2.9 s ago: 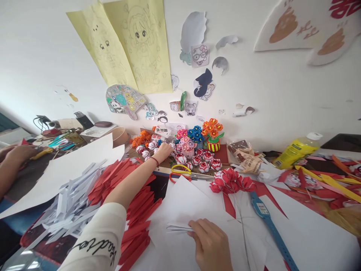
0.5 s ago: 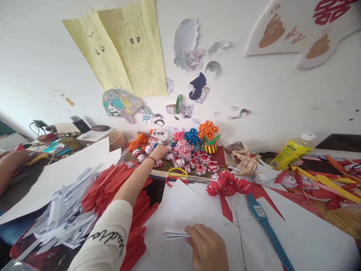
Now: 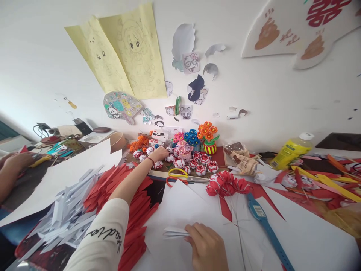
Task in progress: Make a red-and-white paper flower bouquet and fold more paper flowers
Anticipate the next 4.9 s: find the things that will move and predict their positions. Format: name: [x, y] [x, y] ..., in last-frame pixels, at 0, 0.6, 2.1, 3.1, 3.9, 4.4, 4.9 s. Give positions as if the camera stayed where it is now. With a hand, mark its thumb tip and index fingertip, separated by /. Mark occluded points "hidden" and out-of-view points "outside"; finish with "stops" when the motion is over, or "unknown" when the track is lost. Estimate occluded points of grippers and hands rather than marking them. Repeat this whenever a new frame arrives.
stack of folded white and red paper petals: [183, 233] [182, 232] [183, 232] [183, 233] [202, 224] [201, 223] [201, 231]
thin red tie wire: hidden hidden hidden [166, 145] [169, 198] [188, 234] [194, 230]
left hand: [164, 155]/[164, 157] [163, 153]/[163, 154] [161, 162]/[162, 160] [162, 148]/[162, 150] [166, 189]/[174, 191] [193, 241]/[192, 233] [195, 236]/[194, 231]
right hand: [195, 230]/[186, 234] [194, 230]/[185, 233] [195, 230]/[186, 233] [194, 230]/[186, 233] [203, 228]/[203, 218] [203, 234]/[203, 221] [200, 240]/[197, 240]

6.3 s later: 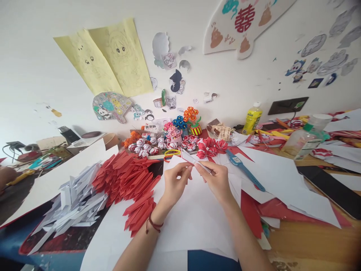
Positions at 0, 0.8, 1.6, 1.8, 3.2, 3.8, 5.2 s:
stack of folded white and red paper petals: [196, 163] [198, 164] [183, 196] [182, 193] [192, 166] stops
thin red tie wire: [190, 166] [189, 165] [183, 188] [181, 186] [185, 165] [189, 166] [187, 167]
left hand: [191, 168]/[192, 167] [194, 170]/[192, 174] [188, 189]/[185, 192] [185, 183]/[183, 189] [188, 167]/[192, 177] [187, 166]/[191, 173] [186, 166]/[189, 172]
right hand: [196, 165]/[198, 173] [198, 167]/[199, 175] [183, 197]/[193, 206] [182, 193]/[191, 202] [192, 168]/[192, 175] stops

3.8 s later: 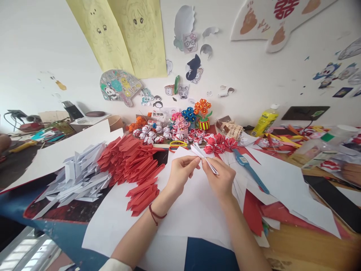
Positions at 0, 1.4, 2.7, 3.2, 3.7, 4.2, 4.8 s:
stack of folded white and red paper petals: [204, 158] [202, 158] [207, 161] [204, 165] [202, 166] [200, 161] [199, 158]
thin red tie wire: [201, 158] [200, 159] [201, 161] [192, 159] hidden hidden hidden
left hand: [201, 158]/[202, 165] [199, 158]/[200, 164] [204, 163]/[202, 166] [201, 165]/[203, 167] [199, 165]/[201, 169] [201, 162]/[199, 165] [197, 159]/[198, 164]
right hand: [205, 162]/[202, 165] [204, 162]/[201, 167] [209, 162]/[212, 175] [208, 166]/[212, 180] [206, 165]/[202, 173] [202, 162]/[199, 173] [201, 164]/[197, 160]

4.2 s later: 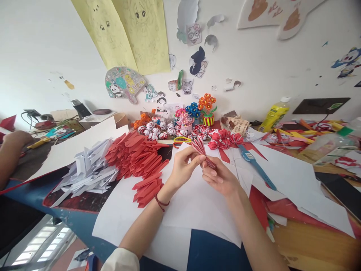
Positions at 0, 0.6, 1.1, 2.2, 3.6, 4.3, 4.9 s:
stack of folded white and red paper petals: [204, 155] [203, 153] [203, 151] [201, 158] [203, 158] [200, 155] [197, 152]
left hand: [205, 156]/[202, 159] [201, 153]/[201, 159] [204, 155]/[204, 165] [202, 156]/[200, 165] [201, 162]/[203, 166] [200, 155]/[203, 156] [197, 152]/[195, 151]
right hand: [206, 157]/[203, 167] [205, 158]/[201, 155] [207, 159]/[201, 156] [204, 157]/[202, 167] [207, 160]/[204, 170] [204, 155]/[201, 166] [203, 157]/[201, 152]

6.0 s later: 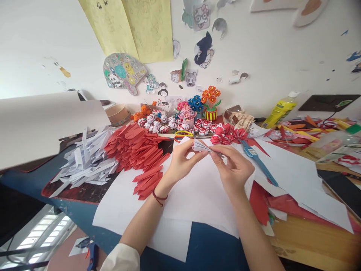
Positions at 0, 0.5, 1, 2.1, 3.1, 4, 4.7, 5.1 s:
left hand: [208, 153]/[208, 148] [208, 155]/[208, 151] [211, 158]/[207, 156] [206, 152]/[207, 147] [208, 150]/[206, 149] [204, 151]/[201, 147] [204, 154]/[203, 152] [203, 158]/[206, 156]
right hand: [213, 153]/[212, 149] [212, 152]/[211, 149] [214, 154]/[210, 152] [211, 154]/[213, 147] [210, 150]/[211, 147] [214, 150]/[217, 146] [214, 156]/[219, 152] [210, 154]/[210, 150]

